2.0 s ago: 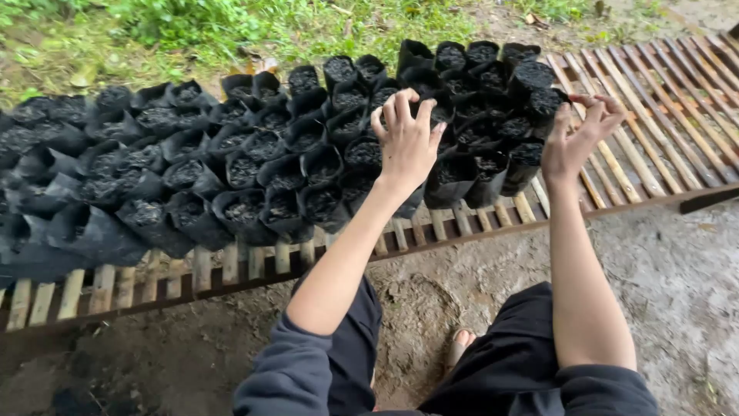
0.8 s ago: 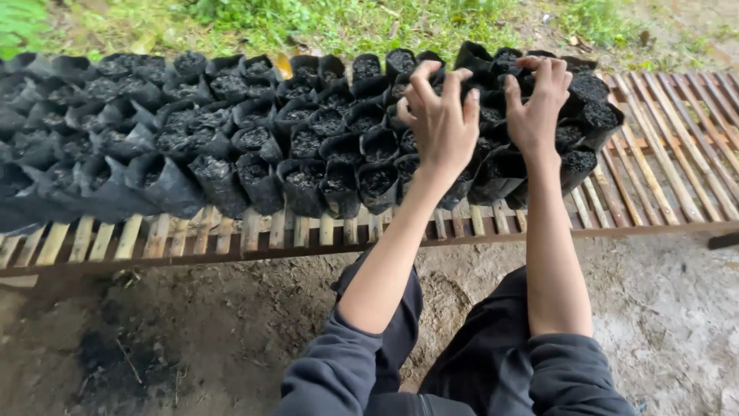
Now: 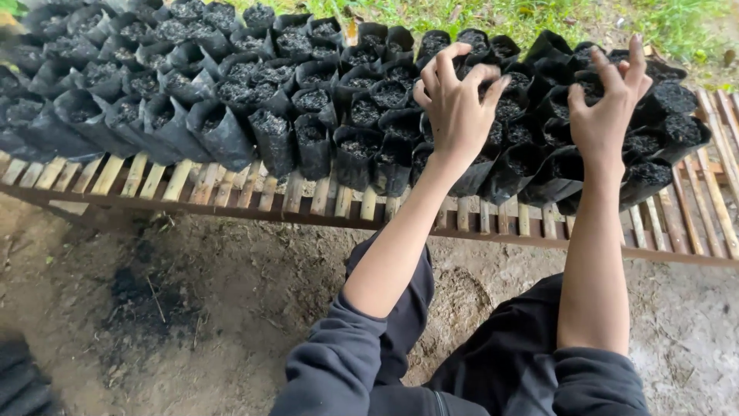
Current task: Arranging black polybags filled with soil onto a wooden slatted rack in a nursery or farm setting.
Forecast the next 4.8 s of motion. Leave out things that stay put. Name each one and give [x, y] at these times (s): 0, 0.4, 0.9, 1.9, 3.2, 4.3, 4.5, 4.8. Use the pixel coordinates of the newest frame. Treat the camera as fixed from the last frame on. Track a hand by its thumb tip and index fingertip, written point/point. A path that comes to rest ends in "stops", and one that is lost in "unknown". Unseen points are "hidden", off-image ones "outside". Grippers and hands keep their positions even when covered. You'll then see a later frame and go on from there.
black soil-filled polybag: hidden hidden hidden outside [354, 149] outside [720, 181] [699, 174]
left hand: [507, 80]/[492, 80] [349, 75]/[368, 74] [104, 271]/[111, 256] outside [337, 150]/[341, 160] [722, 167]/[712, 163] [695, 168]/[694, 169] [683, 157]/[686, 160]
right hand: [577, 83]/[594, 49] [427, 89]/[424, 59] [124, 237]/[89, 222] [140, 410]/[133, 399] [362, 191]/[375, 156] [683, 191]/outside [662, 192]/[719, 190] [661, 190]/[710, 179]

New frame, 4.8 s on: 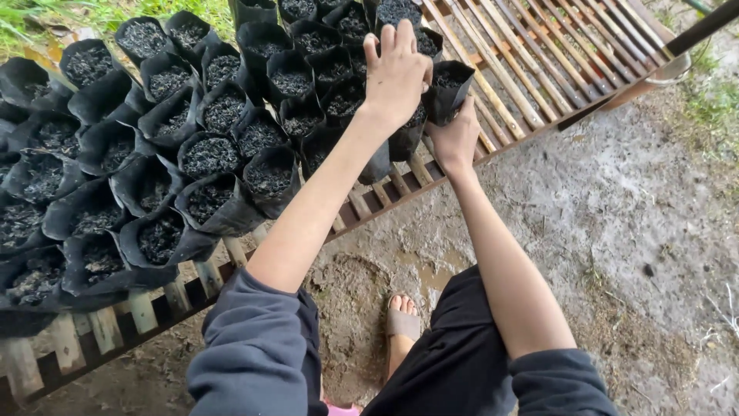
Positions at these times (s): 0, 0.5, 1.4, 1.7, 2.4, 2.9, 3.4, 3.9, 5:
left hand: [422, 84]/[425, 86] [404, 63]/[402, 49] [396, 63]/[395, 46] [406, 64]/[402, 43] [425, 76]/[428, 78] [395, 74]/[410, 72] [419, 75]/[425, 73] [405, 67]/[420, 65] outside
right hand: [427, 120]/[458, 91] [422, 128]/[465, 94] [426, 121]/[446, 111] [423, 121]/[442, 111] [425, 129]/[445, 106] [427, 124]/[442, 113] [426, 119]/[444, 109] [437, 87]/[480, 77] outside

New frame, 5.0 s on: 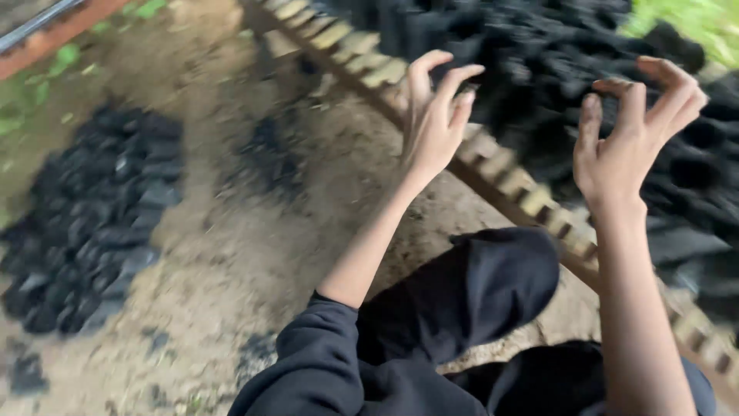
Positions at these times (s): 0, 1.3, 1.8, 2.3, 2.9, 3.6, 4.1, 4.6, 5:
black soil-filled polybag: hidden [124, 258] [178, 214] [332, 130] [602, 121] outside outside outside outside
left hand: [466, 92]/[478, 69] [140, 256]/[131, 260] [183, 207]/[180, 214] [335, 122]/[326, 125] [643, 92]/[620, 114] outside outside outside outside
right hand: [597, 93]/[605, 89] [268, 221]/[269, 213] [282, 202]/[279, 190] [346, 175]/[359, 130] [552, 175]/[597, 133] outside outside outside outside

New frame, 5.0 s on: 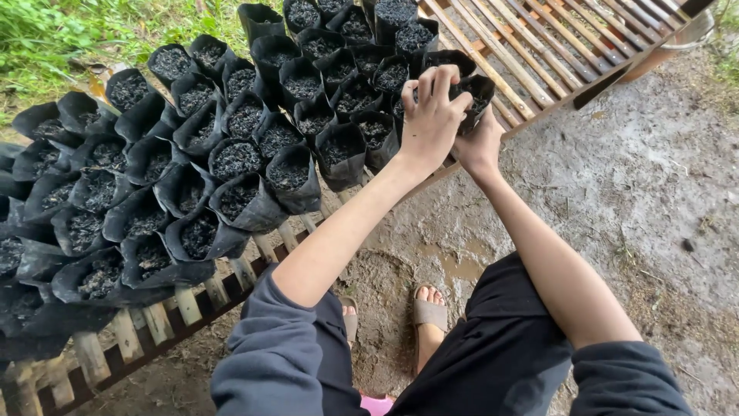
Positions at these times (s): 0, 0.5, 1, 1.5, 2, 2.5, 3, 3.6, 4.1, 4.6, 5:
left hand: [460, 112]/[461, 109] [448, 108]/[454, 101] [451, 117]/[453, 106] [440, 93]/[445, 97] [441, 100]/[445, 105] [447, 101]/[449, 107] [446, 107]/[451, 105] [447, 63]/[443, 50] [446, 40]/[437, 25] [440, 56]/[435, 39] [439, 69]/[446, 51]
right hand: [445, 123]/[465, 100] [441, 124]/[469, 97] [443, 139]/[473, 114] [439, 133]/[469, 113] [447, 139]/[472, 118] [453, 137]/[472, 119] [453, 126]/[468, 111] [435, 141]/[457, 104] [449, 133]/[462, 110] [451, 135]/[469, 114] [452, 131]/[470, 112]

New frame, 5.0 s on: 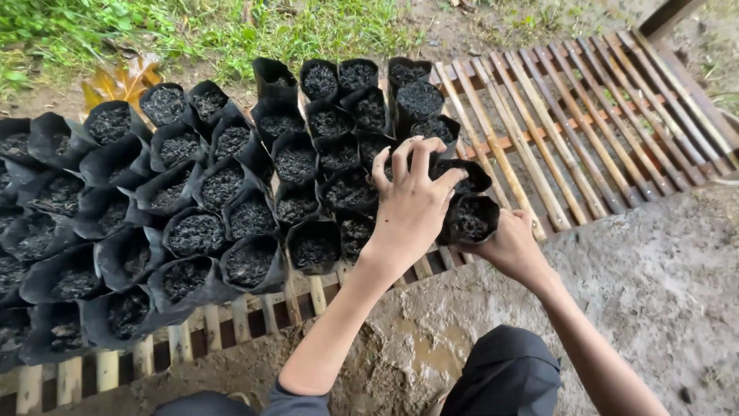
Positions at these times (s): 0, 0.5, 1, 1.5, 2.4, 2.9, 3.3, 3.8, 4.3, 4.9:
left hand: [445, 194]/[455, 180] [449, 204]/[455, 189] [450, 211]/[453, 196] [444, 206]/[449, 193] [461, 236]/[458, 227] [479, 254]/[489, 233] [467, 230]/[492, 227] [450, 242]/[506, 231] [473, 241]/[495, 202] [382, 160]/[363, 142]
right hand: [447, 251]/[474, 231] [473, 253]/[482, 230] [493, 208]/[487, 187] [471, 204]/[469, 188] [482, 165]/[475, 147] [487, 163]/[483, 151] [483, 169]/[479, 160] [485, 169]/[482, 160] [485, 184]/[476, 165] [495, 177]/[488, 157]

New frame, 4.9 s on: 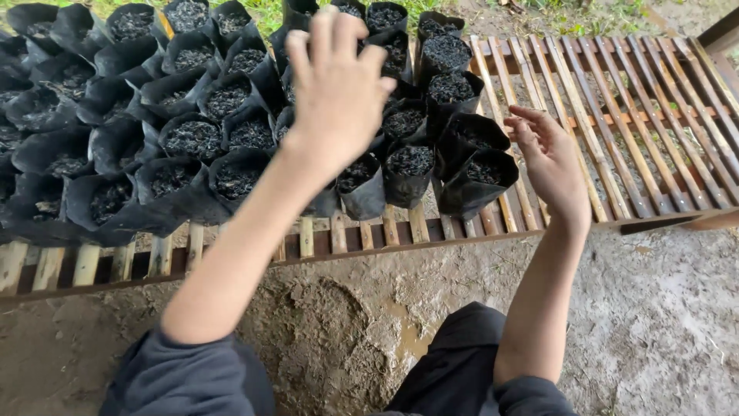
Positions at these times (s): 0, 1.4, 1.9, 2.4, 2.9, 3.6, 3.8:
left hand: [395, 84]/[378, 62] [294, 42]/[284, 25] [304, 35]/[304, 25] [311, 44]/[298, 22] [356, 41]/[350, 26] [320, 46]/[331, 33] [326, 47]/[335, 34]
right hand: [514, 126]/[510, 109] [426, 69]/[425, 58] [435, 66]/[417, 42] [463, 36]/[460, 25] [414, 29]/[412, 21] [391, 43]/[394, 29] [390, 41]/[393, 31]

